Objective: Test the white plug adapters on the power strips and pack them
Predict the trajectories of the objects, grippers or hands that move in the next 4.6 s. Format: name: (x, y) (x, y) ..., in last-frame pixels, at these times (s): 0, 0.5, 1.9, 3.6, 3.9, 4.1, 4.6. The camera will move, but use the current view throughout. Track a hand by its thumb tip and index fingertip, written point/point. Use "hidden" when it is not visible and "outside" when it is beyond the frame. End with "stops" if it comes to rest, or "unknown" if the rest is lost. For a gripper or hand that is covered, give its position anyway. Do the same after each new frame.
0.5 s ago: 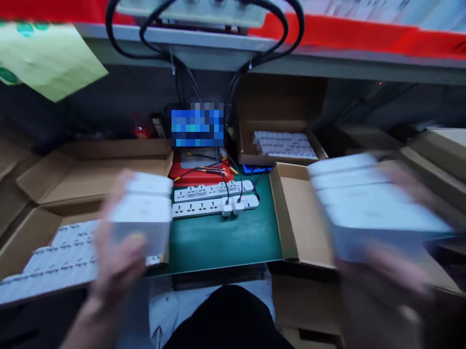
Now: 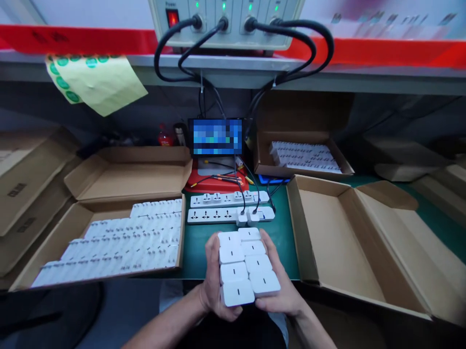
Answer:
white plug adapter: (238, 292) hidden (226, 284) hidden (233, 306) (226, 274) (233, 276)
white plug adapter: (234, 271) hidden (221, 265) hidden (229, 285) (222, 261) (223, 261)
white plug adapter: (232, 253) hidden (217, 248) hidden (228, 264) (220, 250) (219, 251)
white plug adapter: (229, 238) hidden (214, 234) hidden (226, 250) (217, 240) (218, 240)
white plug adapter: (249, 234) (246, 236) (262, 231) (262, 231) (262, 231) (262, 231) (253, 231)
white plug adapter: (253, 248) (250, 250) (262, 240) stops
white plug adapter: (258, 264) (254, 265) hidden hidden hidden (260, 251) hidden
white plug adapter: (265, 282) (260, 282) hidden hidden (256, 260) (256, 262) (262, 253)
right hand: (262, 307)/(262, 231) (249, 301)/(257, 232) (249, 275)/(229, 260) (229, 249)/(221, 253) (251, 245)/(246, 251) (257, 263)/(252, 257) (255, 240)/(249, 225)

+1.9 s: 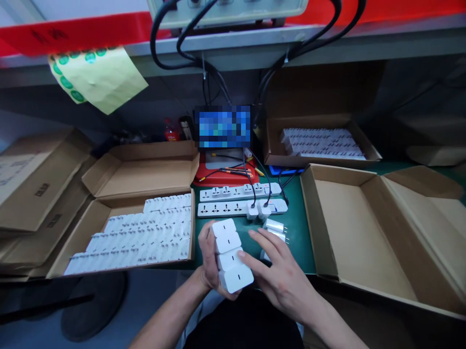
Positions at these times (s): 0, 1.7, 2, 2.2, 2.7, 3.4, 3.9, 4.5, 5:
white plug adapter: (238, 278) hidden (246, 300) (237, 267) (245, 269) (194, 214) (190, 209) (217, 213) (217, 214)
white plug adapter: (232, 259) hidden (242, 279) (233, 255) stops
white plug adapter: (228, 242) hidden (240, 258) (231, 243) stops
white plug adapter: (224, 228) hidden (237, 244) (228, 234) stops
white plug adapter: (275, 226) (275, 226) (275, 226) (275, 226) (265, 225) (238, 213) (229, 212) (225, 216) (225, 216)
white plug adapter: hidden hidden hidden (272, 245) hidden hidden hidden (274, 235) (274, 235)
right hand: (262, 268)/(241, 254) (240, 244)/(232, 247) (263, 239)/(258, 245) (269, 257)/(264, 250) (267, 234)/(261, 219) (242, 215)/(236, 212) (238, 216)/(227, 210) (262, 210)/(257, 203) (266, 204)/(266, 207)

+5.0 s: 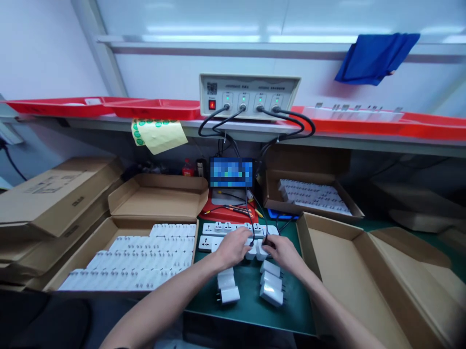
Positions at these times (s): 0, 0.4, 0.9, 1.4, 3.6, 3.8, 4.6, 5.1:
white plug adapter: (230, 295) (230, 295) (230, 295) (230, 295) (230, 295) (230, 295) (228, 290) (235, 256)
white plug adapter: (272, 269) (272, 269) (272, 269) (272, 269) (272, 269) (264, 269) (276, 246) (264, 252)
thin black test cable: (252, 227) (253, 226) (215, 223) (216, 224) (219, 227) stops
thin black test cable: (267, 228) (268, 226) (238, 225) (236, 226) stops
left hand: (250, 251)/(254, 240) (255, 246)/(256, 246) (216, 237)/(213, 247) (218, 240)/(216, 250) (153, 227)/(153, 230) (154, 223)/(152, 228) (229, 313)/(236, 317) (236, 264)/(233, 246)
right hand: (265, 248)/(264, 251) (264, 240)/(262, 245) (233, 244)/(231, 249) (232, 246)/(233, 251) unknown

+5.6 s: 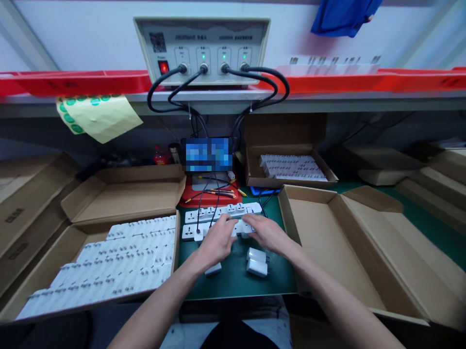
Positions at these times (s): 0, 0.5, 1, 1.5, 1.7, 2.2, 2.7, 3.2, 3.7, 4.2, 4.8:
white plug adapter: (199, 236) (199, 236) (199, 236) (199, 236) (199, 236) (199, 236) hidden hidden hidden hidden (125, 227)
white plug adapter: (211, 235) (211, 235) (211, 235) (211, 235) (211, 235) (211, 235) (212, 235) (213, 234) (213, 234) (213, 232) (123, 225)
thin black test cable: (199, 214) (199, 214) (199, 210) (201, 212) (203, 211) (201, 210) (228, 212) (234, 209) stops
thin black test cable: (214, 214) (214, 214) (214, 214) (238, 205) (252, 207) stops
left hand: (234, 238)/(241, 225) (237, 238)/(243, 225) (207, 228)/(204, 229) (201, 232)/(204, 235) (201, 228)/(205, 231) (198, 229)/(201, 232) (234, 223)/(235, 229) (236, 225)/(236, 228) (217, 247)/(219, 225) (219, 241)/(216, 213) (129, 232)/(130, 223)
right hand: (252, 236)/(240, 222) (254, 237)/(242, 224) (228, 234)/(223, 226) (236, 217)/(238, 221) (251, 222)/(252, 226) (250, 225)/(251, 230) (249, 226)/(251, 229) (249, 226)/(251, 230) (242, 231)/(241, 228) (232, 238)/(213, 227) (233, 250)/(220, 229)

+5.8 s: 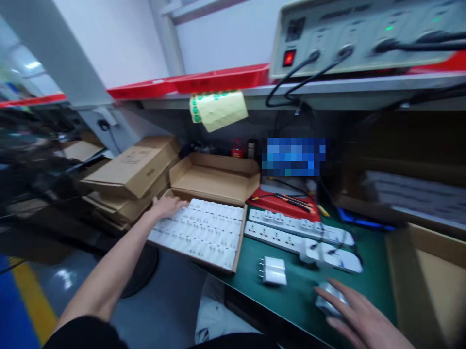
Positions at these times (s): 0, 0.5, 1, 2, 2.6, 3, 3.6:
white plug adapter: (275, 276) (276, 272) (258, 246) (263, 231) (265, 236) stops
white plug adapter: (332, 293) (344, 281) (291, 243) (280, 243) stops
thin black test cable: (322, 233) (322, 233) (322, 233) (322, 233) (322, 233) (319, 227) (268, 210)
thin black test cable: (343, 238) (343, 238) (343, 238) (343, 238) (336, 233) (354, 233) (296, 218)
left hand: (186, 203)/(183, 204) (281, 297)/(292, 287) (259, 240)/(259, 230) (261, 236)/(270, 227) (281, 254)/(290, 231) (309, 248)/(310, 249) (264, 226)/(260, 231)
right hand: (330, 318)/(318, 295) (347, 285)/(339, 266) (297, 258)/(286, 249) (313, 262)/(305, 248) (323, 251)/(321, 254) (329, 248)/(327, 252) (283, 238)/(280, 242)

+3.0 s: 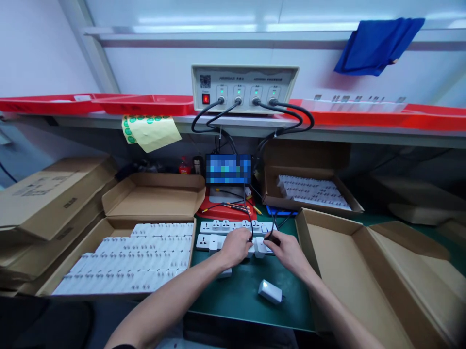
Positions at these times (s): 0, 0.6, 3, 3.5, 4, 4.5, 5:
white plug adapter: (251, 249) hidden (128, 227) hidden hidden hidden hidden
white plug adapter: (226, 271) (226, 271) (226, 271) (226, 271) (234, 274) (243, 250) (249, 244)
white plug adapter: (270, 292) (270, 292) hidden (281, 250) (269, 249) (258, 247) (258, 246)
thin black test cable: (251, 225) (211, 220) (216, 224) stops
thin black test cable: (274, 224) (236, 222) (232, 224) stops
left hand: (252, 245)/(253, 246) (215, 236)/(212, 242) (130, 223)/(128, 222) (161, 227)/(159, 227) (231, 277)/(239, 268) (239, 246)/(243, 250) (243, 256)/(251, 243)
right hand: (264, 241)/(264, 245) (231, 243)/(230, 247) unknown

